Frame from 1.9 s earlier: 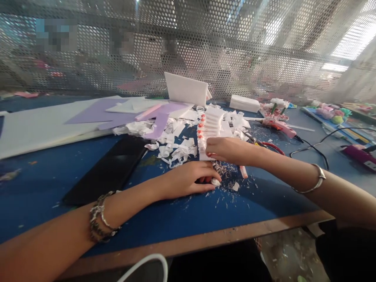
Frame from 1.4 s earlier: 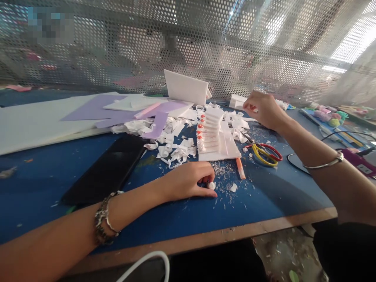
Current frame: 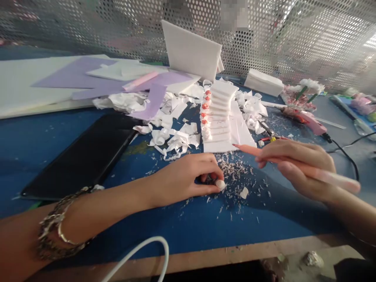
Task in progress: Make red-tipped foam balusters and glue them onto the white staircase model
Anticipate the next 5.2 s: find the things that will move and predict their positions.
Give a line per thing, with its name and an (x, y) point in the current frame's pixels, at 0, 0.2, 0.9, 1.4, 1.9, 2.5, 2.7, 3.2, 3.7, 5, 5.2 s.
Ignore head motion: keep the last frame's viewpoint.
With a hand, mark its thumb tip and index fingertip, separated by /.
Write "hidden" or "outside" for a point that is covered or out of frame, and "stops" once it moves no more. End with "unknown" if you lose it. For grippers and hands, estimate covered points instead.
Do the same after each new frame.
orange acrylic marker: (297, 167) (300, 166) (266, 166) (273, 170) (272, 172) (272, 167) (272, 164) (271, 166) (272, 168) stops
right hand: (271, 165)/(264, 161) (270, 164)/(284, 164) (231, 187)/(238, 184) (230, 183)/(241, 184) (231, 182)/(240, 183) (230, 180)/(240, 181) (231, 179)/(240, 181) (230, 178)/(240, 180) (230, 183)/(239, 181) stops

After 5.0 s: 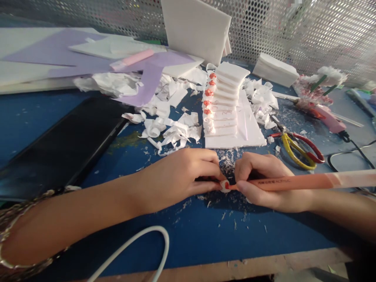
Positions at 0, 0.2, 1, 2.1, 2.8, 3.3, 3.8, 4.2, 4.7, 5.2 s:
left hand: (221, 185)/(225, 189) (221, 186)/(224, 189) (219, 188)/(221, 185) (221, 191)/(221, 188) (222, 189)/(220, 188) (222, 189)/(219, 188) (222, 188)/(220, 186) (221, 188)/(219, 187) (222, 188)/(219, 187) (220, 188)/(230, 182)

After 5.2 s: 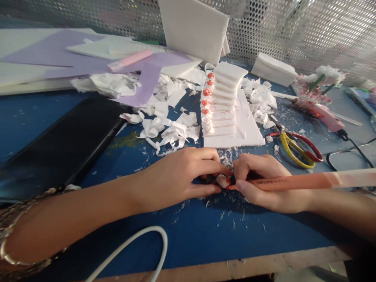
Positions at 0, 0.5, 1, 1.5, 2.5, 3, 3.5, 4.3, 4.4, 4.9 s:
left hand: (219, 188)/(228, 182) (221, 188)/(222, 185) (220, 187)/(222, 186) (220, 187)/(219, 185) (221, 187)/(219, 185) (221, 186)/(217, 184) (222, 186)/(218, 185) (218, 184)/(222, 185) (217, 184)/(222, 184) (220, 187)/(220, 186)

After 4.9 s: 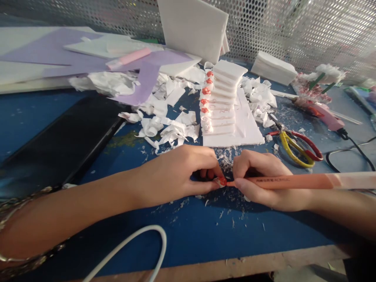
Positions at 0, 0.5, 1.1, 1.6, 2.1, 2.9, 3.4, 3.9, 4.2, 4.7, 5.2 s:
small white foam piece with red coloring: (222, 182) (222, 183) (222, 184) (222, 184) (223, 184) (219, 184) (220, 188) stops
orange acrylic marker: (303, 182) (303, 187) (304, 187) (304, 187) (304, 187) (304, 187) (302, 191) (303, 192) (303, 193) (303, 193) (304, 190)
left hand: (219, 186)/(219, 185) (217, 185)/(224, 184) (220, 186)/(220, 185) (219, 186)/(220, 185) (218, 187)/(217, 185) (217, 190)/(220, 185) (218, 189)/(218, 189) (221, 191)/(218, 189) (220, 194)/(216, 189) (222, 197)/(214, 188) (223, 198)/(213, 188)
right hand: (234, 185)/(246, 185) (236, 188)/(248, 189) (236, 187)/(248, 189) (236, 187)/(248, 189) (235, 186)/(248, 189) (236, 187)/(249, 188) (234, 197)/(247, 195) (235, 193)/(248, 193) (237, 197)/(250, 197) (236, 200)/(248, 198) (237, 195)/(251, 195)

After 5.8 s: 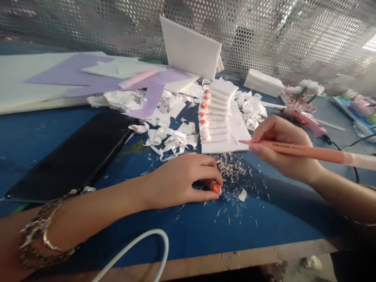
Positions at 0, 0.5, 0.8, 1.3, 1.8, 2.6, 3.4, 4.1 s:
small white foam piece with red coloring: (216, 188) (217, 181) (218, 179) (214, 156) (207, 98) (193, 82) (189, 86) (190, 87)
orange acrylic marker: (311, 153) (275, 157) (260, 159) stops
white foam staircase model: (221, 121) (221, 121) (221, 121) (228, 136) (225, 148) stops
pink hot glue gun: (308, 123) (308, 123) (308, 123) (308, 123) (308, 123) (324, 98) (252, 74) (252, 73)
left hand: (219, 195)/(220, 190) (216, 184)/(222, 184) (221, 184)/(222, 182) (214, 161)/(218, 151) (206, 103)/(206, 94) (191, 84)/(194, 81) (187, 82)/(191, 84) (189, 84)/(191, 86)

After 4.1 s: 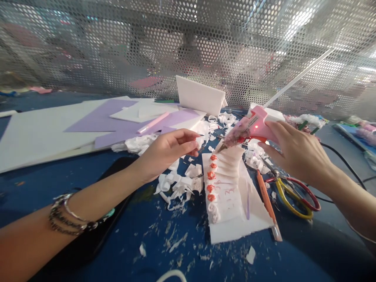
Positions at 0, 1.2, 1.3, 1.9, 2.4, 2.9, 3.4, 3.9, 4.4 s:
small white foam piece with red coloring: (199, 142) (201, 144) (201, 143) (202, 142) (212, 148) (217, 147) (216, 146) (218, 149) (217, 150)
pink hot glue gun: (254, 128) (253, 127) (256, 124) (278, 113) (286, 114) (308, 131) (315, 157) (324, 162) (324, 162)
left hand: (198, 142)/(200, 139) (200, 144)/(202, 139) (200, 144)/(202, 139) (203, 145)/(202, 139) (213, 151)/(213, 147) (219, 151)/(216, 149) (217, 150)/(218, 146) (220, 151)/(219, 149) (219, 153)/(219, 152)
right hand: (262, 144)/(263, 125) (256, 147)/(264, 126) (258, 145)/(269, 123) (270, 136)/(285, 114) (280, 132)/(291, 121) (302, 146)/(327, 148) (309, 159)/(321, 156) (236, 165)/(235, 134) (233, 164)/(232, 137)

